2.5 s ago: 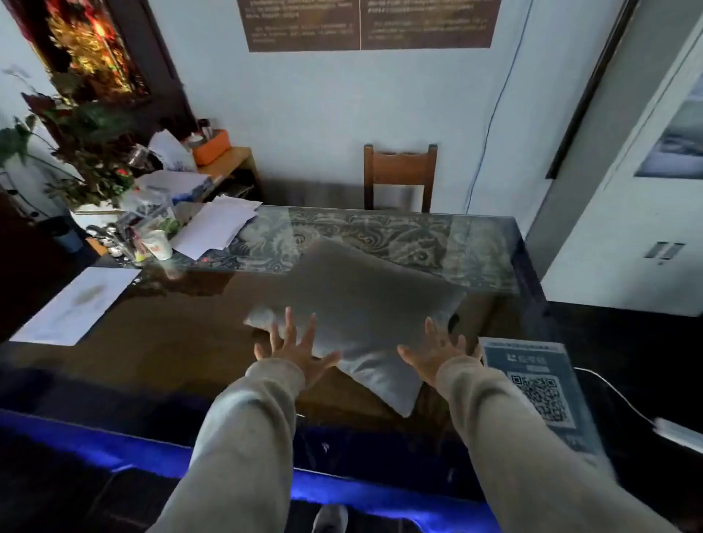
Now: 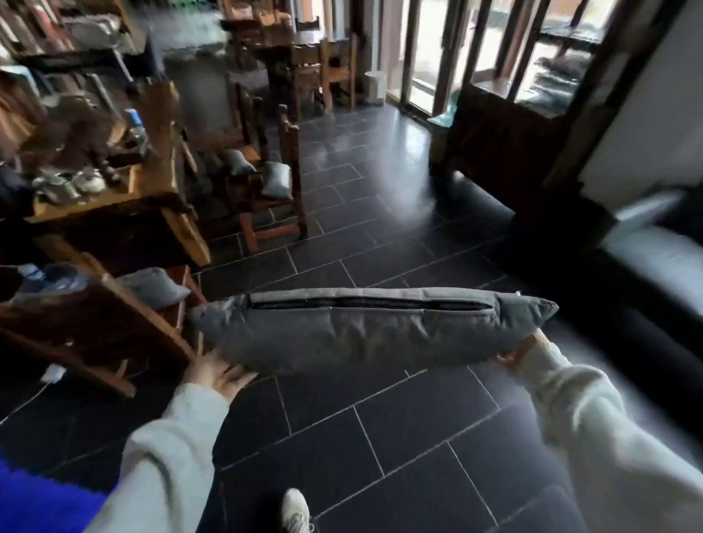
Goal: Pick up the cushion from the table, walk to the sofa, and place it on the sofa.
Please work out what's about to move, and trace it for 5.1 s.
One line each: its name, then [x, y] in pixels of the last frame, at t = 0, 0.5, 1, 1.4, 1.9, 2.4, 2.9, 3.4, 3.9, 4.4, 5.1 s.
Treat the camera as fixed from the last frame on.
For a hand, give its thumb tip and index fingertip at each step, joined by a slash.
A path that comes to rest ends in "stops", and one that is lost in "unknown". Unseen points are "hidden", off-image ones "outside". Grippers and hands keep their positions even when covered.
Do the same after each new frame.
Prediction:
large dark gray cushion: hidden hidden [629, 277] outside outside outside outside outside outside outside outside

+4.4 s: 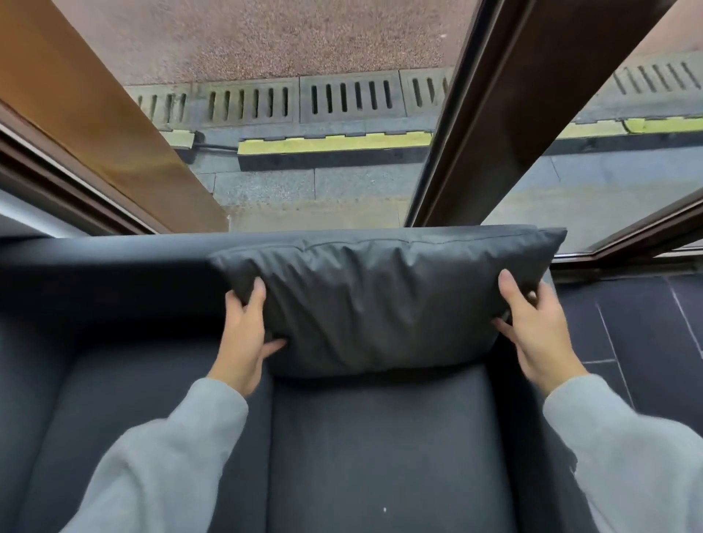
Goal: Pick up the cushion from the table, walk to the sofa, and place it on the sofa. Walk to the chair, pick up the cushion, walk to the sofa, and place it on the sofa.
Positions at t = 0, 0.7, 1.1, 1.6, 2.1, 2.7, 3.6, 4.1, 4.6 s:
large dark gray cushion: [384, 306] [373, 324] [373, 324] [373, 324] hidden hidden hidden hidden hidden
left hand: [258, 282]/[255, 282] [296, 320]/[245, 291] unknown
right hand: [503, 274]/[504, 272] [438, 326]/[484, 275] unknown

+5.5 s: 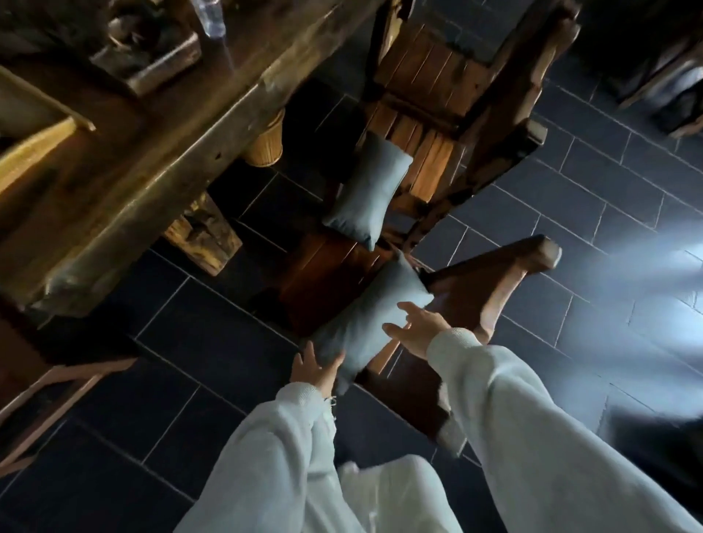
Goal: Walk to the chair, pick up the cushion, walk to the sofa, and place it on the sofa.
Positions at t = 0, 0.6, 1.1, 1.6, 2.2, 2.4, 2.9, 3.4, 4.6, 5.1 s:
small oblong gray cushion: [368, 319] [367, 317] [345, 317] [186, 415] hidden hidden hidden hidden hidden hidden
left hand: [342, 348]/[308, 338] [331, 342]/[306, 356] [276, 347]/[275, 374] outside unknown
right hand: [381, 323]/[396, 304] [393, 275]/[410, 256] [368, 238]/[379, 248] [272, 325]/[258, 314] unknown

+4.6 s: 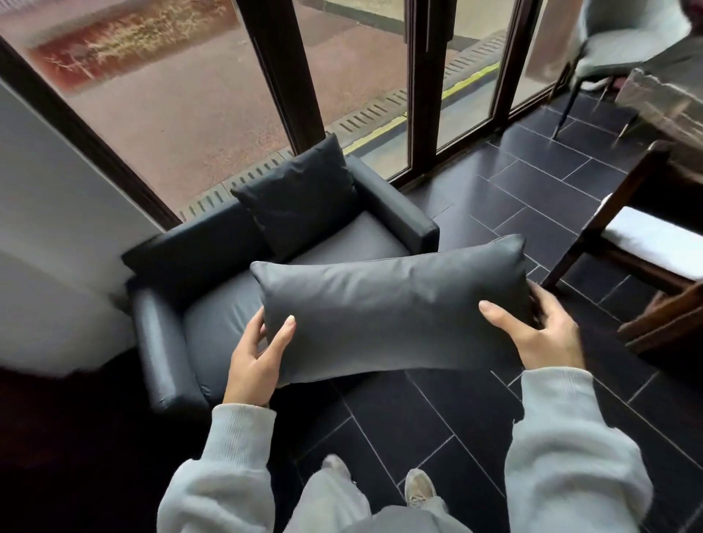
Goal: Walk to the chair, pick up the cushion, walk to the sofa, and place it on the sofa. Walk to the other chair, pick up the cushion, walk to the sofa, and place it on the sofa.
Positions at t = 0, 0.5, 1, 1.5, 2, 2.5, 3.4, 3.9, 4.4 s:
small oblong gray cushion: [390, 313] [364, 220] [368, 192] [377, 211] [380, 214] [378, 194] hidden hidden hidden
left hand: [291, 320]/[282, 300] [309, 204]/[308, 207] [345, 169]/[345, 174] [362, 191]/[363, 194] [362, 193]/[360, 201] [385, 175]/[394, 168] outside unknown
right hand: [483, 303]/[510, 277] [412, 238]/[444, 221] [401, 207]/[411, 215] [402, 228]/[409, 233] [403, 226]/[411, 236] [407, 192]/[436, 190] unknown

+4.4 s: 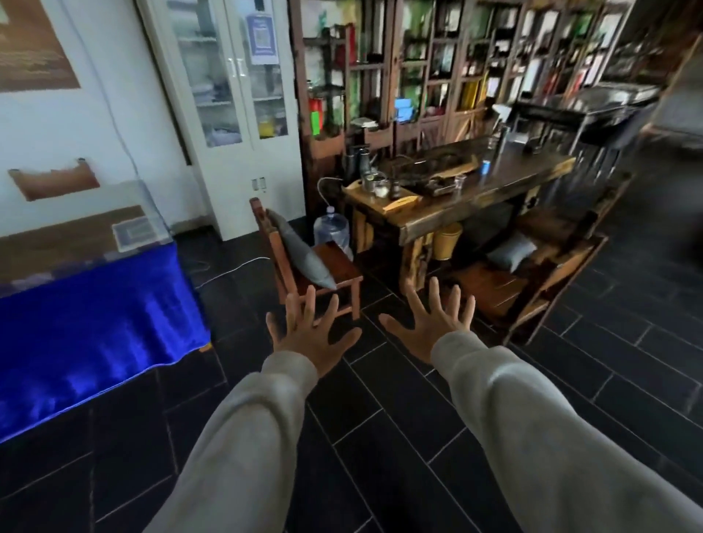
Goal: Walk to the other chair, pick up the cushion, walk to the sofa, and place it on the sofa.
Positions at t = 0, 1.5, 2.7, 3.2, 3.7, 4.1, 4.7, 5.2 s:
large dark gray cushion: [301, 253] [301, 253] [298, 254] [309, 257] [283, 241] [271, 272] [149, 512] outside
left hand: [357, 328]/[334, 294] [323, 209]/[299, 205] [308, 253]/[301, 260] [312, 260]/[307, 260] [292, 277]/[287, 285] [318, 326]/[318, 357] outside unknown
right hand: [383, 314]/[409, 279] [330, 178]/[336, 171] [282, 216]/[272, 219] [302, 217]/[298, 214] [278, 183]/[279, 179] [221, 174]/[203, 174] [43, 359]/[14, 397] outside

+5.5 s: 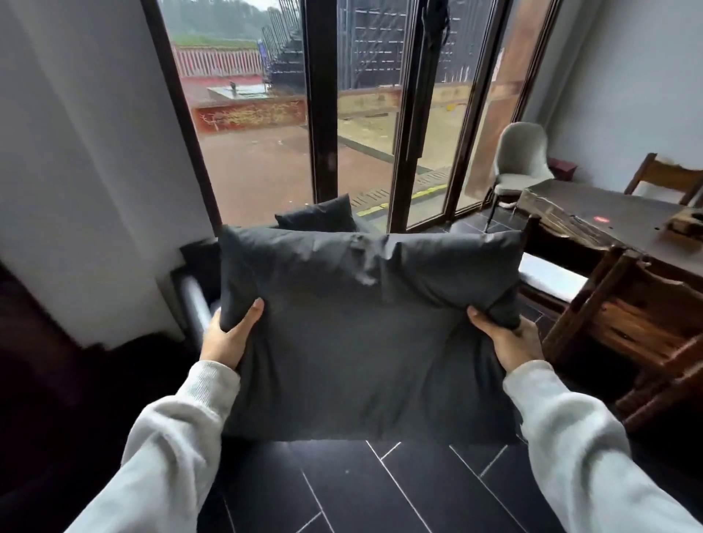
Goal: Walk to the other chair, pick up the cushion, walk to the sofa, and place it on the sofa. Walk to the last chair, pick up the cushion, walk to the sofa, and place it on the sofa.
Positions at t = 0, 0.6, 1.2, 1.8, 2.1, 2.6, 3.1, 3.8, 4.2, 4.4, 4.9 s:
large dark gray cushion: [368, 335] [317, 247] [285, 215] [250, 221] [240, 231] [239, 231] [237, 230] [244, 219] [244, 219] [244, 219] hidden
left hand: [261, 299]/[251, 300] [246, 238]/[236, 244] [228, 217]/[220, 232] [213, 226]/[205, 239] [206, 240]/[193, 256] [202, 246]/[194, 251] [204, 249]/[197, 250] [231, 242]/[211, 241] [217, 226]/[183, 224] [190, 240]/[143, 242] [117, 436]/outside
right hand: [465, 312]/[477, 315] [370, 224]/[377, 223] [319, 198]/[325, 197] [279, 211]/[287, 221] [267, 223]/[272, 225] [266, 227]/[272, 227] [268, 228]/[276, 230] [247, 236]/[250, 225] [219, 218]/[204, 212] [195, 220]/[162, 221] [102, 392]/outside

